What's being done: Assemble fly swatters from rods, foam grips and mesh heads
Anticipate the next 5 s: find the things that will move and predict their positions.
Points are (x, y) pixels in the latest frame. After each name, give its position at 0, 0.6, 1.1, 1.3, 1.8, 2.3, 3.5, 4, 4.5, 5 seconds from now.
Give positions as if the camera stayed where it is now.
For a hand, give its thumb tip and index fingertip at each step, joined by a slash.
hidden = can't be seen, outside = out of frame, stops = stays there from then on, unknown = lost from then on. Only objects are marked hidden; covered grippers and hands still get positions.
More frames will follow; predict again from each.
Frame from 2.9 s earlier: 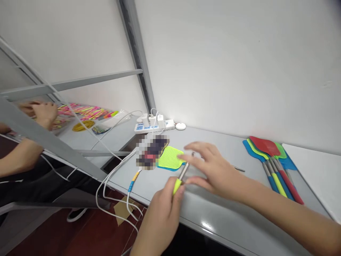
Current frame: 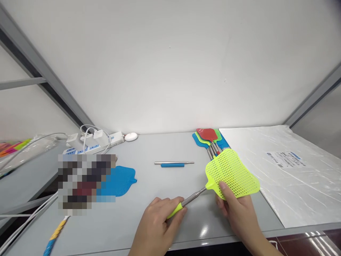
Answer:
telescopic metal rod with lime-green grip: (183, 204) (188, 204) (188, 204) (205, 238) outside (175, 255) outside outside (289, 255) (276, 239)
lime-green mesh swatter head: (231, 175) (237, 174) (238, 181) (258, 197) (277, 246) (285, 205) hidden hidden hidden hidden
left hand: (184, 211)/(187, 205) (189, 207)/(188, 225) (191, 207)/(182, 225) (209, 249)/outside outside outside outside outside outside outside
right hand: (219, 181)/(223, 201) (219, 186)/(226, 204) (222, 188)/(231, 208) (229, 207)/(242, 239) outside (227, 198)/(245, 223) (286, 233)/outside (259, 250)/outside (250, 219)/(267, 253) (269, 209)/(293, 241)

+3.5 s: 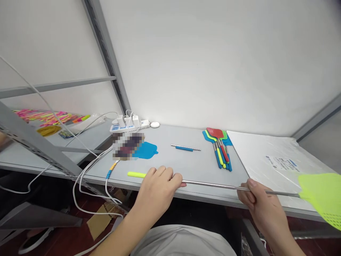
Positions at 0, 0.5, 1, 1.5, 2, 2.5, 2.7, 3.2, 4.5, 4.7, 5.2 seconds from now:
telescopic metal rod with lime-green grip: (208, 185) (234, 195) (247, 188) (242, 180) (242, 179) (237, 178) (239, 177) (246, 178) (219, 174) (210, 168) (205, 175)
lime-green mesh swatter head: (323, 197) hidden hidden hidden hidden hidden hidden outside (316, 165) (289, 156) (289, 169)
left hand: (181, 181)/(175, 186) (189, 187)/(181, 191) (190, 186)/(182, 187) (183, 184)/(169, 183) (146, 168)/(151, 179) (164, 176)/(167, 172) (165, 175)/(165, 172) (181, 186)/(181, 187) (171, 177)/(170, 179) (169, 174)/(169, 175) (174, 177)/(173, 180)
right hand: (250, 180)/(257, 201) (231, 184)/(243, 206) (231, 172)/(237, 193) (245, 171)/(256, 191) (251, 170)/(258, 190) (223, 170)/(225, 190) (220, 169)/(221, 189) (223, 172)/(217, 187) (233, 170)/(231, 176) (229, 164)/(224, 165) (214, 175)/(209, 173)

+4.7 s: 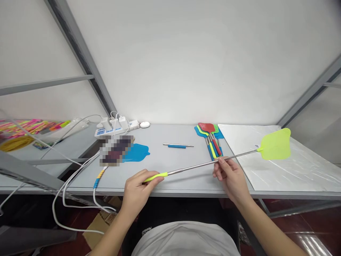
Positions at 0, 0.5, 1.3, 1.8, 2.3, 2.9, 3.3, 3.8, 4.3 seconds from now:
telescopic metal rod with lime-green grip: (202, 165) (198, 172) (187, 176) (177, 169) (175, 174) (180, 175) (202, 153) (205, 136) (211, 142)
lime-green mesh swatter head: (275, 145) (275, 158) (244, 161) (228, 149) (216, 154) (205, 138) (205, 116) (201, 117) (209, 121)
left hand: (161, 176)/(161, 177) (166, 179)/(165, 182) (170, 180)/(169, 184) (165, 174)/(164, 181) (168, 180)/(167, 177) (178, 174)/(180, 190) (206, 146)/(201, 155) (207, 134)/(201, 139) (212, 140)/(208, 143)
right hand: (220, 159)/(216, 160) (206, 172)/(201, 170) (212, 167)/(205, 163) (225, 157)/(224, 160) (213, 161)/(214, 164) (210, 143)/(209, 155) (208, 155)/(203, 150) (217, 153)/(216, 148) (216, 152)/(213, 144)

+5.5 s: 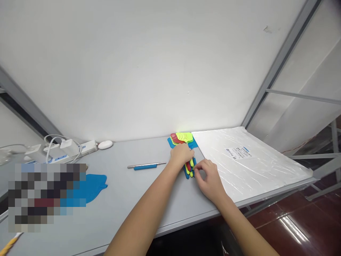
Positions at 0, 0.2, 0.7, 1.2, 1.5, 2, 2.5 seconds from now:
right hand: (196, 170)/(193, 171) (197, 169)/(194, 168) (193, 169)/(191, 163) (193, 171)/(192, 160) (193, 172)/(191, 160) (191, 173)/(191, 158) (190, 174)/(190, 159)

